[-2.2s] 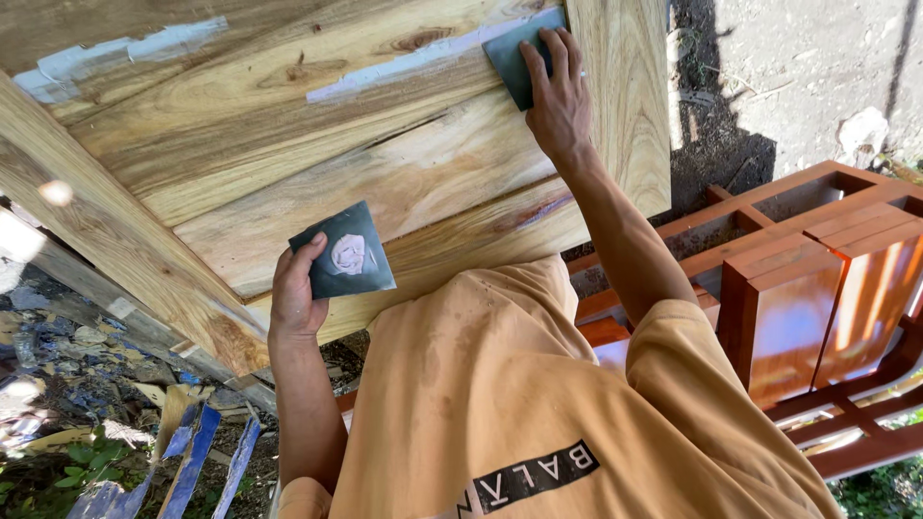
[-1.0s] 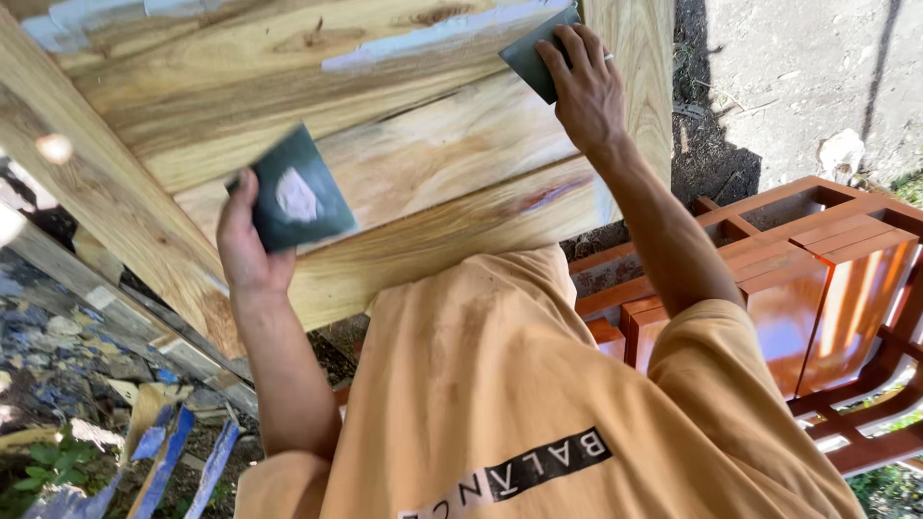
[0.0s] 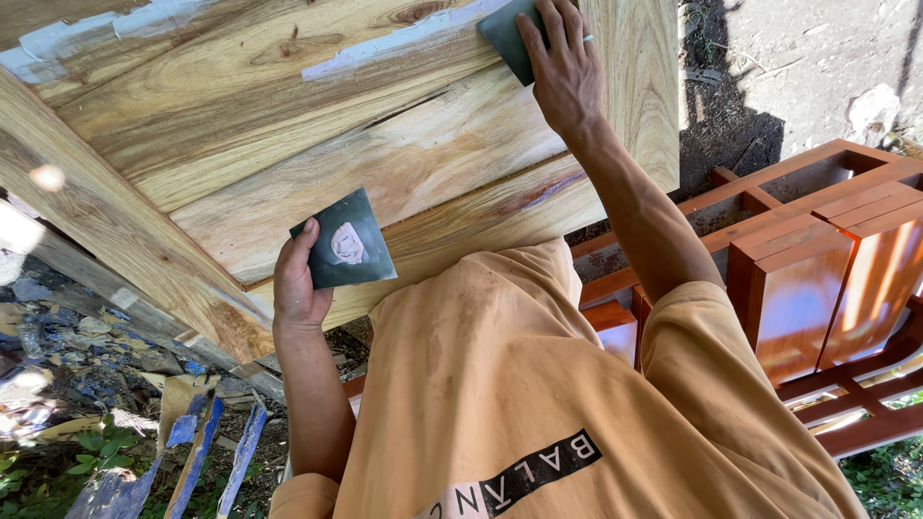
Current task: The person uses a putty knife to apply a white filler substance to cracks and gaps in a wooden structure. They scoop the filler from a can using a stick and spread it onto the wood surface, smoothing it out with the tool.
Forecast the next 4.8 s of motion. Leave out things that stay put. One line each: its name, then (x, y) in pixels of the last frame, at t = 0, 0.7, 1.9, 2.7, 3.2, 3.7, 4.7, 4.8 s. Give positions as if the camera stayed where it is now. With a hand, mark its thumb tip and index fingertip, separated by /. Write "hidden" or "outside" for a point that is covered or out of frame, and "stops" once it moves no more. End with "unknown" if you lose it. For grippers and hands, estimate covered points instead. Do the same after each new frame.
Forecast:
square metal scraper with a blob of filler: (345, 241) (354, 242) (358, 245) (363, 243) (361, 247) (369, 245) (376, 217) (393, 195)
plain dark metal scraper: (519, 36) (524, 37) (521, 22) (523, 35) (488, 44) (499, 52) (520, 29) (531, 46)
left hand: (306, 222)/(326, 213) (318, 222)/(338, 214) (324, 227)/(341, 219) (330, 224)/(346, 216) (328, 227)/(347, 221) (336, 224)/(353, 217) (344, 206)/(360, 190) (356, 187)/(371, 163)
right hand: (542, 55)/(525, 15) (545, 66)/(532, 15) (548, 43)/outside (544, 59)/(533, 22) (522, 69)/(500, 18) (521, 80)/(507, 33) (545, 54)/(535, 20) (538, 61)/(531, 26)

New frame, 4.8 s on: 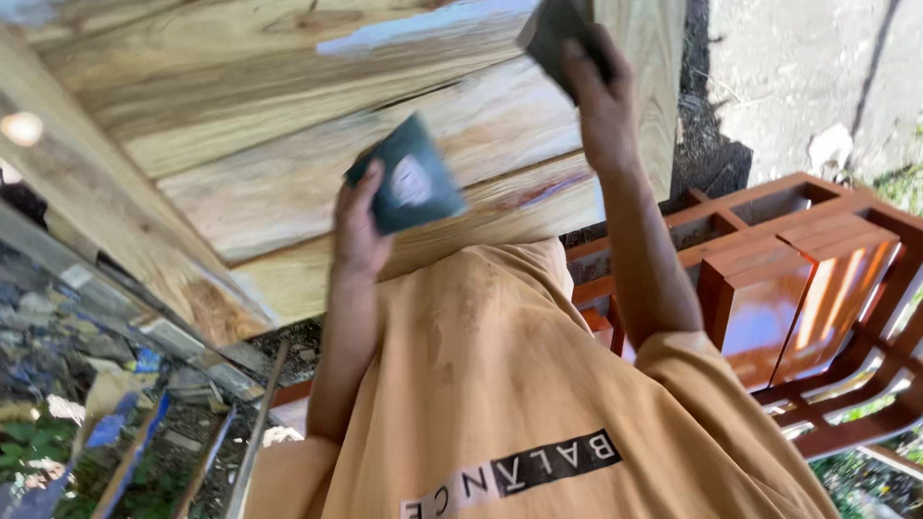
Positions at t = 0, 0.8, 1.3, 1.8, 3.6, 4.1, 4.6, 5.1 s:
square metal scraper with a blob of filler: (408, 177) (404, 208) (499, 305) (379, 215) (301, 259) (298, 263) (292, 259) (249, 289)
plain dark metal scraper: (560, 43) (493, 207) (642, 216) (534, 156) hidden hidden hidden (527, 181)
left hand: (373, 165)/(387, 144) (361, 208)/(364, 164) (468, 265)/(500, 234) (350, 198)/(390, 172) (262, 257)/(274, 232) (259, 264)/(270, 238) (252, 265)/(269, 229) (198, 297)/(223, 256)
right hand: (565, 58)/(562, 23) (491, 229)/(480, 195) (649, 106)/(594, 94) (573, 149)/(539, 123) unknown

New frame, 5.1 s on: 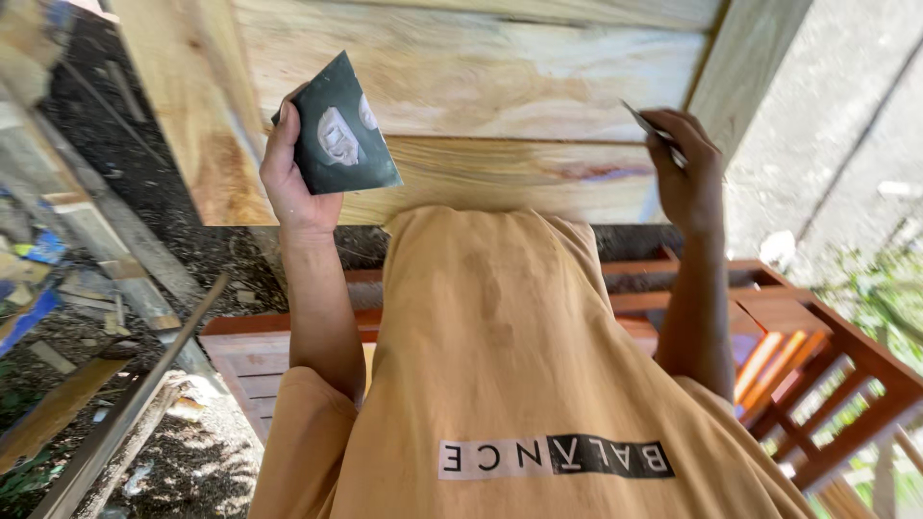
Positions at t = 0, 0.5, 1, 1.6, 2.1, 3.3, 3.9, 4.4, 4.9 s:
square metal scraper with a blob of filler: (339, 133) (408, 181) (202, 274) outside outside outside outside outside outside
plain dark metal scraper: (650, 130) (525, 195) (427, 165) outside (291, 125) (294, 51) (266, 25) (297, 67) hidden
left hand: (289, 113)/(323, 86) (349, 170)/(371, 128) (135, 290)/(140, 251) outside outside outside outside outside outside
right hand: (647, 137)/(643, 115) (536, 209)/(543, 144) (440, 180)/(419, 159) outside (313, 118)/(291, 105) (292, 74)/(265, 36) (284, 42)/(268, 20) (291, 85)/(267, 53) unknown

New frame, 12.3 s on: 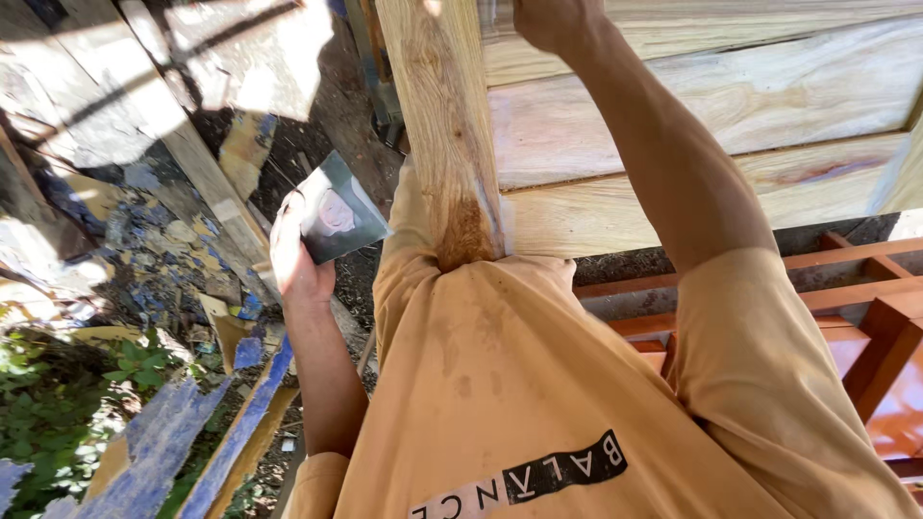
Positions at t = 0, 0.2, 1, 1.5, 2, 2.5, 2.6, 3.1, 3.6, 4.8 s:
square metal scraper with a blob of filler: (336, 209) (318, 195) outside outside outside outside outside outside outside outside
left hand: (292, 202)/(305, 187) (271, 191)/(281, 177) outside outside outside outside outside outside outside outside

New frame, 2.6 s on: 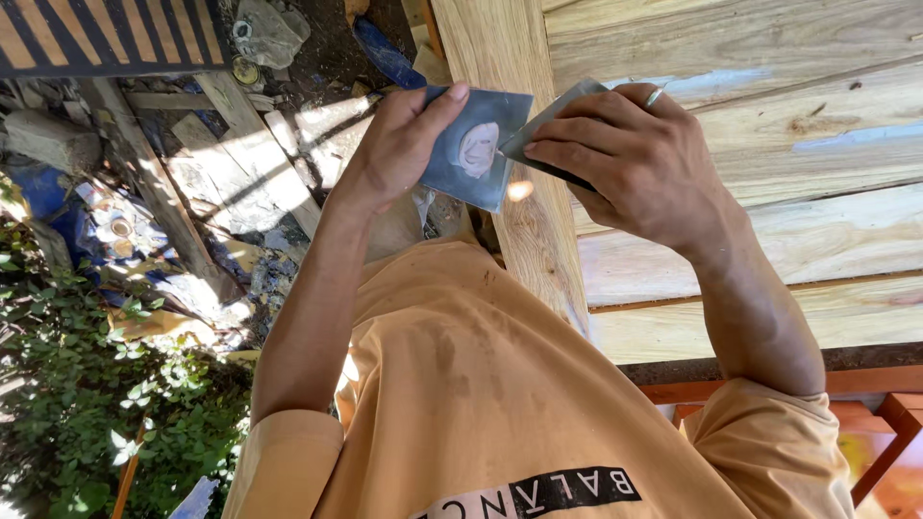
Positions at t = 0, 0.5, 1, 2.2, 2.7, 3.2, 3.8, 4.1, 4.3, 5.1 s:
square metal scraper with a blob of filler: (475, 146) (326, 118) (313, 171) (357, 192) (362, 184) (365, 180) (352, 181) (353, 178) stops
plain dark metal scraper: (560, 133) (585, 49) (578, 38) (553, 41) (563, 23) (572, 47) hidden hidden hidden (544, 29)
left hand: (456, 95)/(464, 138) (241, 113)/(291, 97) (240, 166)/(278, 155) (300, 164)/(334, 162) (306, 160)/(341, 158) (308, 152)/(342, 153) (294, 152)/(330, 153) (297, 148)/(332, 148) (300, 147)/(335, 149) (291, 144)/(327, 143)
right hand: (553, 170)/(535, 146) (602, 58)/(585, 48) (584, 54)/(575, 48) (572, 44)/(565, 37) (590, 36)/(575, 18) (589, 55)/(583, 53) (588, 26)/(579, 31) (580, 23)/(566, 21) (593, 29)/(576, 26) (567, 32)/(549, 18)

